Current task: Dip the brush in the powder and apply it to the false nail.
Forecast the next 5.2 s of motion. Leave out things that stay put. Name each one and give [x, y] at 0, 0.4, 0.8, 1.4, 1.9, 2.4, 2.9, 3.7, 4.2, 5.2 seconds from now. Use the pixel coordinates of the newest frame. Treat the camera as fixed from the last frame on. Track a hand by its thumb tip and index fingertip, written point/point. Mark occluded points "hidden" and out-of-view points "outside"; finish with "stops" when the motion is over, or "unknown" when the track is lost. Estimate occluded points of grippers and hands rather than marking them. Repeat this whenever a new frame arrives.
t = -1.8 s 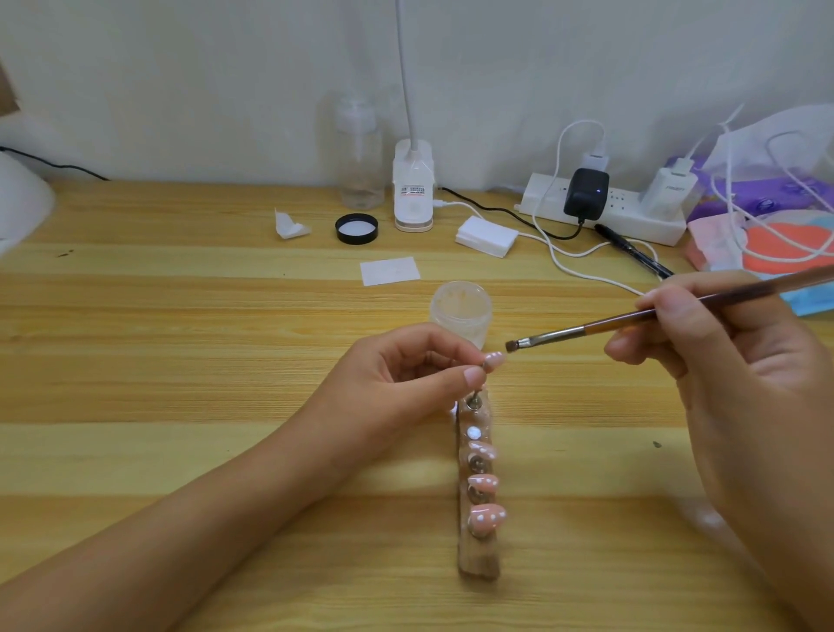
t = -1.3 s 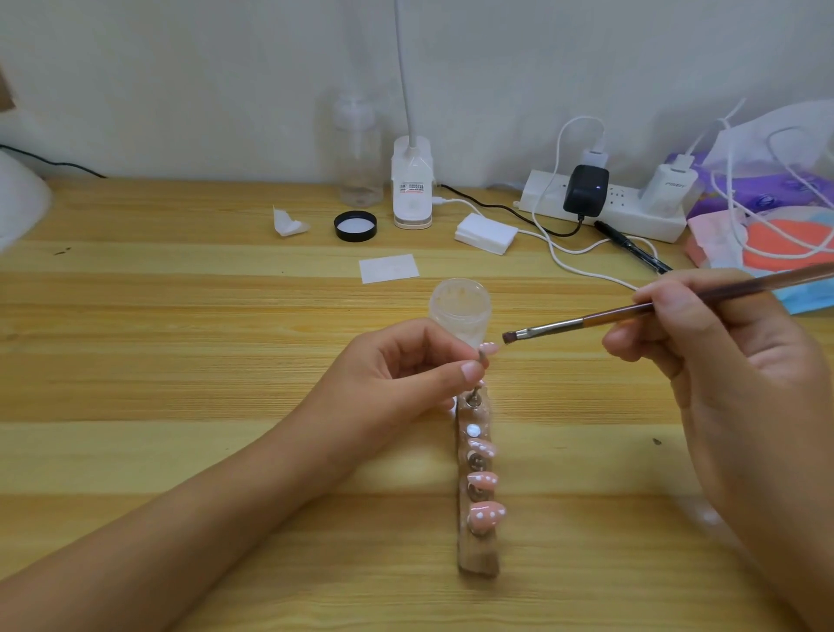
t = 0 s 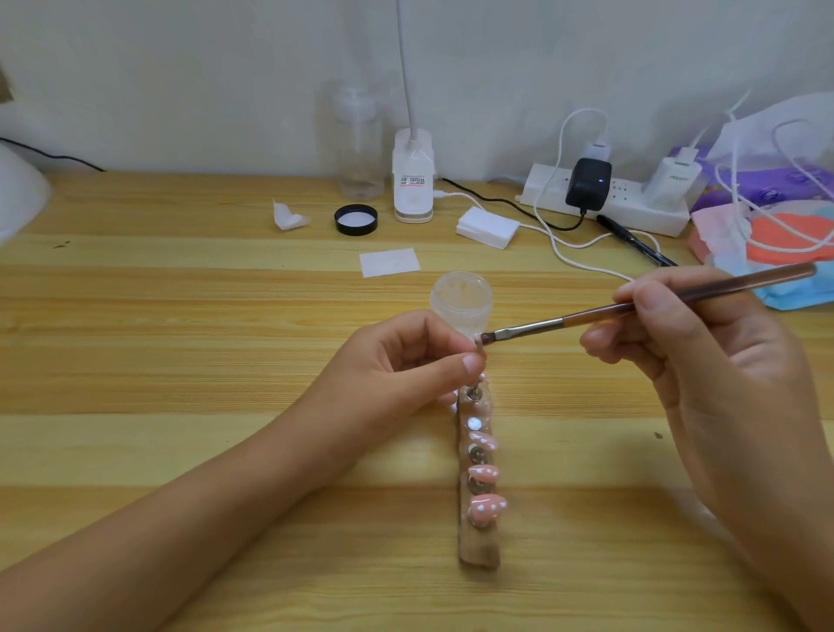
brown-handled nail brush: [649, 304] [654, 304] [647, 310] [672, 297] [672, 299] [664, 302] [657, 307] [676, 281] [630, 326] [664, 293]
small translucent jar: [461, 302] [461, 302] [461, 302] [461, 302] [461, 302] [461, 302] [461, 302] [455, 302] [480, 304] [474, 301]
cardboard nail holder strip: [478, 470] [478, 470] [478, 470] [478, 470] [478, 470] [478, 470] [497, 442] stops
pink dotted false nail on stand: [478, 344] [490, 349] [495, 364] [442, 312] [490, 410] [502, 388] stops
pink dotted false nail on stand: [482, 443] [482, 443] [482, 443] [482, 443] [482, 443] [482, 441] [504, 404] [411, 281] [426, 288] [438, 291]
left hand: [482, 367]/[486, 365] [486, 373]/[488, 367] [486, 381]/[497, 373] [461, 342]/[454, 324] [486, 431]/[483, 413] [474, 459]/[482, 435] [513, 428]/[515, 410] [436, 295]/[439, 297] [433, 310]/[442, 317] [442, 316]/[446, 327]
right hand: [664, 289]/[631, 290] [659, 283]/[636, 291] [666, 293]/[624, 306] [682, 283]/[649, 293] [680, 281]/[649, 293] [672, 284]/[645, 296] [655, 286]/[639, 301] [690, 285]/[644, 260] [605, 330]/[576, 314] [668, 284]/[636, 283]

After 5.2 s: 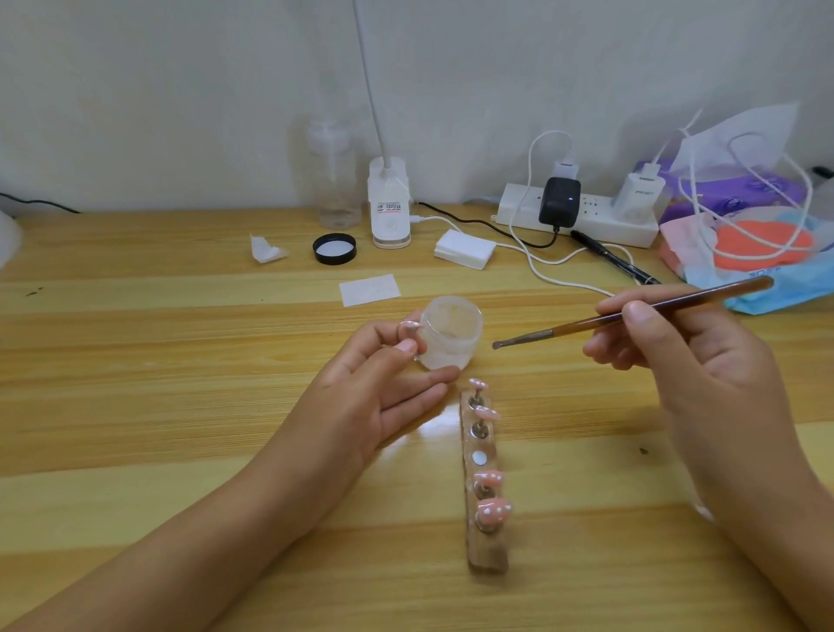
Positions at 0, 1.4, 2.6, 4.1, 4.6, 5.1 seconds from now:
brown-handled nail brush: [633, 313] [617, 319] [653, 305] [646, 331] [643, 335] [640, 338]
pink dotted false nail on stand: [410, 326] [457, 362] [475, 394] [478, 404] [474, 398] [470, 392]
left hand: [419, 348]/[422, 359] [456, 379]/[464, 371] [472, 407]/[476, 398] [472, 416]/[476, 411] unknown
right hand: [636, 304]/[606, 304] [629, 314]/[602, 315] [643, 304]/[635, 303] [623, 330]/[604, 321] unknown

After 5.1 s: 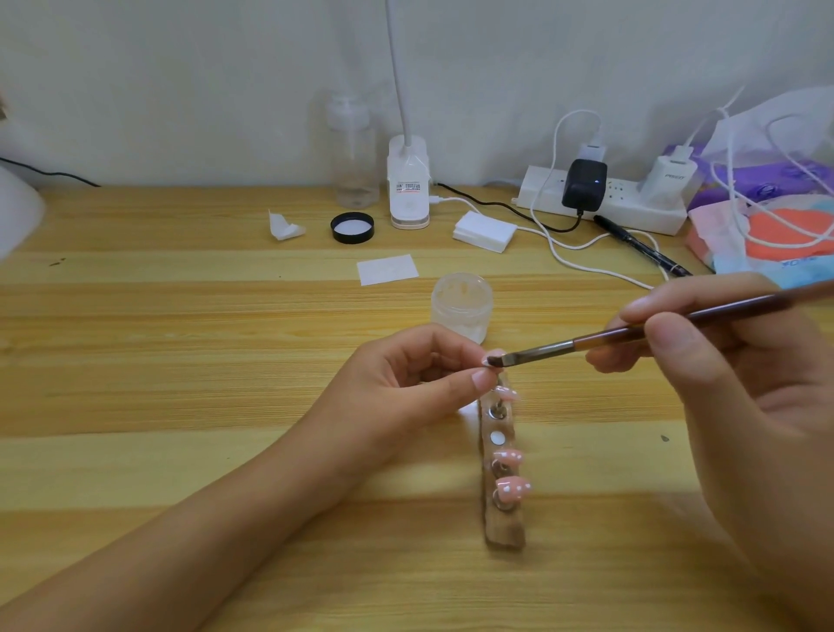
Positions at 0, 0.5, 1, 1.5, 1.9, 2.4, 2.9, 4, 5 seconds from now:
brown-handled nail brush: [677, 318] [674, 321] [684, 290] [679, 293] [653, 304] [683, 292] [677, 294] [669, 300] [682, 287]
pink dotted false nail on stand: [496, 368] [493, 361] [495, 366] [502, 364] [503, 375] [505, 377] [504, 377] [496, 367] [459, 324]

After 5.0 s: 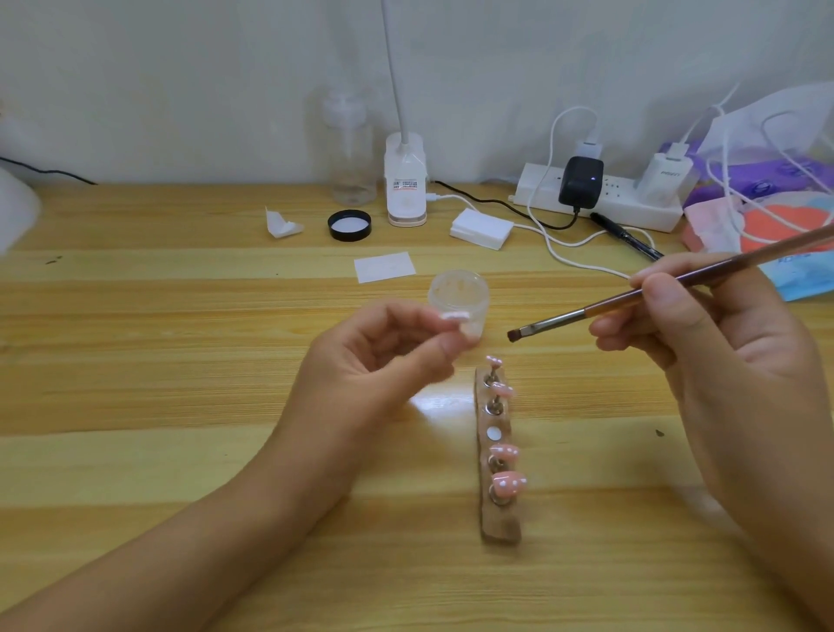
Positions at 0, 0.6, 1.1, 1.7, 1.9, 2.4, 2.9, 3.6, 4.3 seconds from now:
brown-handled nail brush: [675, 281] [678, 281] [684, 279] [690, 279] [682, 284] [673, 290] [624, 316] [570, 346] [633, 298]
small translucent jar: [459, 300] [459, 300] [459, 300] [459, 300] [459, 300] [459, 300] [471, 302] [482, 310] [460, 301]
pink dotted false nail on stand: [455, 319] [496, 412] stops
pink dotted false nail on stand: [503, 453] [503, 453] [505, 450] [427, 317] [455, 308] [401, 283] [404, 285] [416, 290] [406, 288]
left hand: [479, 353]/[462, 325] [505, 434]/[495, 423] [512, 476]/[505, 441] [456, 341]/[442, 336] [461, 341]/[464, 323] [424, 299]/[421, 290] [421, 305]/[424, 301] stops
right hand: [674, 271]/[649, 265] [665, 267]/[654, 266] [682, 274]/[658, 265] [667, 283]/[651, 271] [666, 291]/[632, 274] [665, 294]/[629, 277] [613, 325]/[579, 298] [551, 356]/[519, 335] [629, 306]/[598, 284]

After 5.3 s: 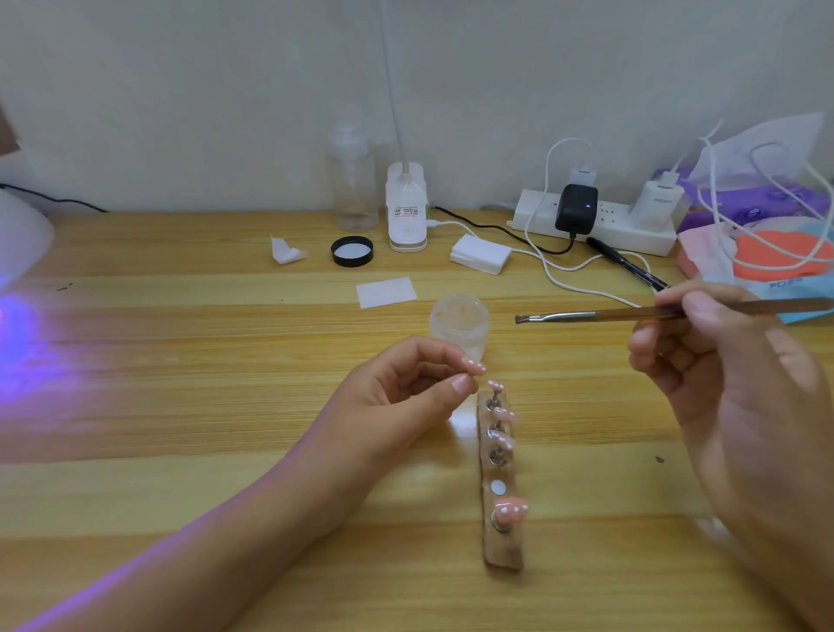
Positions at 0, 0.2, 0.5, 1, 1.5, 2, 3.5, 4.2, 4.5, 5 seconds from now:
brown-handled nail brush: [678, 311] [656, 329] [633, 345] [659, 336] [653, 340] [658, 340] [657, 352] [650, 359] [657, 323] [628, 330]
pink dotted false nail on stand: [474, 367] [480, 377] [477, 381] [486, 384] [487, 391] [488, 394] [481, 385] [482, 385] [474, 371] [481, 377]
left hand: [471, 385]/[478, 375] [488, 392]/[482, 382] [479, 394]/[483, 386] [479, 399]/[480, 386] [496, 407]/[487, 395] [487, 406]/[492, 399] [487, 407]/[490, 399] [485, 406]/[488, 398] [487, 397]/[486, 384] [486, 400]/[486, 391]
right hand: [687, 300]/[659, 305] [665, 321]/[645, 325] [648, 338]/[626, 343] [654, 328]/[613, 324] [665, 327]/[623, 335] [652, 317]/[633, 334] [670, 340]/[641, 336] [651, 367]/[613, 354] [653, 332]/[622, 314] [644, 329]/[608, 333]

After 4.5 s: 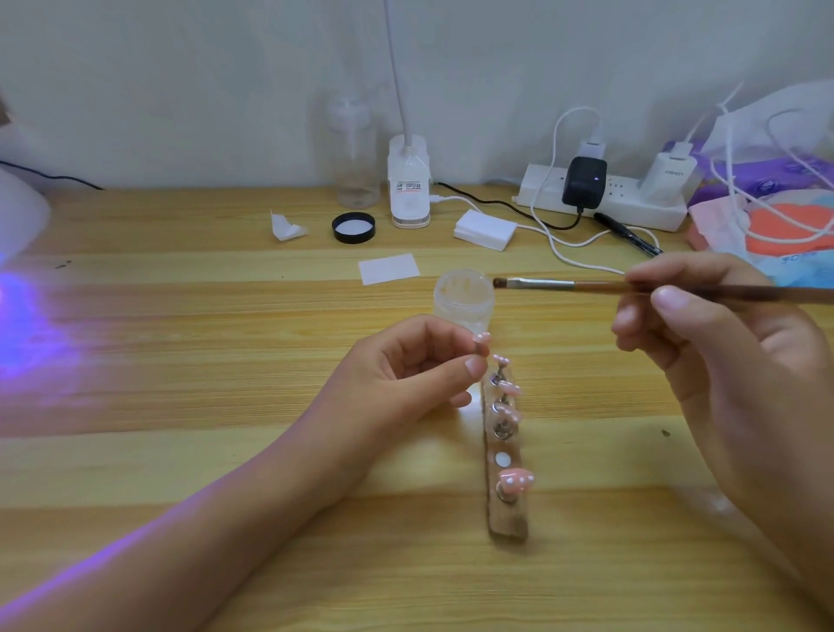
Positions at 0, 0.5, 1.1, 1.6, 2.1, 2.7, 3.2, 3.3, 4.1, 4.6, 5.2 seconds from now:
brown-handled nail brush: [671, 289] [640, 298] [654, 301] [665, 302] [657, 304] [675, 288] [666, 295] [667, 293] [684, 285] [687, 282] [692, 282]
pink dotted false nail on stand: [481, 340] [487, 346] [493, 367] [493, 367] [487, 354] [471, 369] [513, 440] stops
large pink dotted false nail on stand: [515, 481] [515, 481] [515, 481] [515, 481] [515, 481] [515, 481] [515, 481] [515, 481] [571, 496] [480, 340] [442, 302]
left hand: [493, 368]/[492, 354] [492, 371]/[492, 361] [491, 379]/[494, 369] [492, 379]/[498, 374] [484, 378]/[493, 368] [492, 397]/[482, 384] [514, 454]/[510, 445] [497, 457]/[491, 454] [544, 482]/[570, 486] [486, 358]/[487, 363] [443, 302]/[448, 321]
right hand: [666, 299]/[635, 281] [656, 298]/[619, 301] [656, 296]/[626, 300] [671, 303]/[629, 296] [666, 308]/[624, 300] [677, 291]/[648, 286] [666, 292]/[639, 289] [667, 290]/[639, 287] [685, 282]/[654, 266] [678, 286]/[643, 272] [688, 284]/[650, 272]

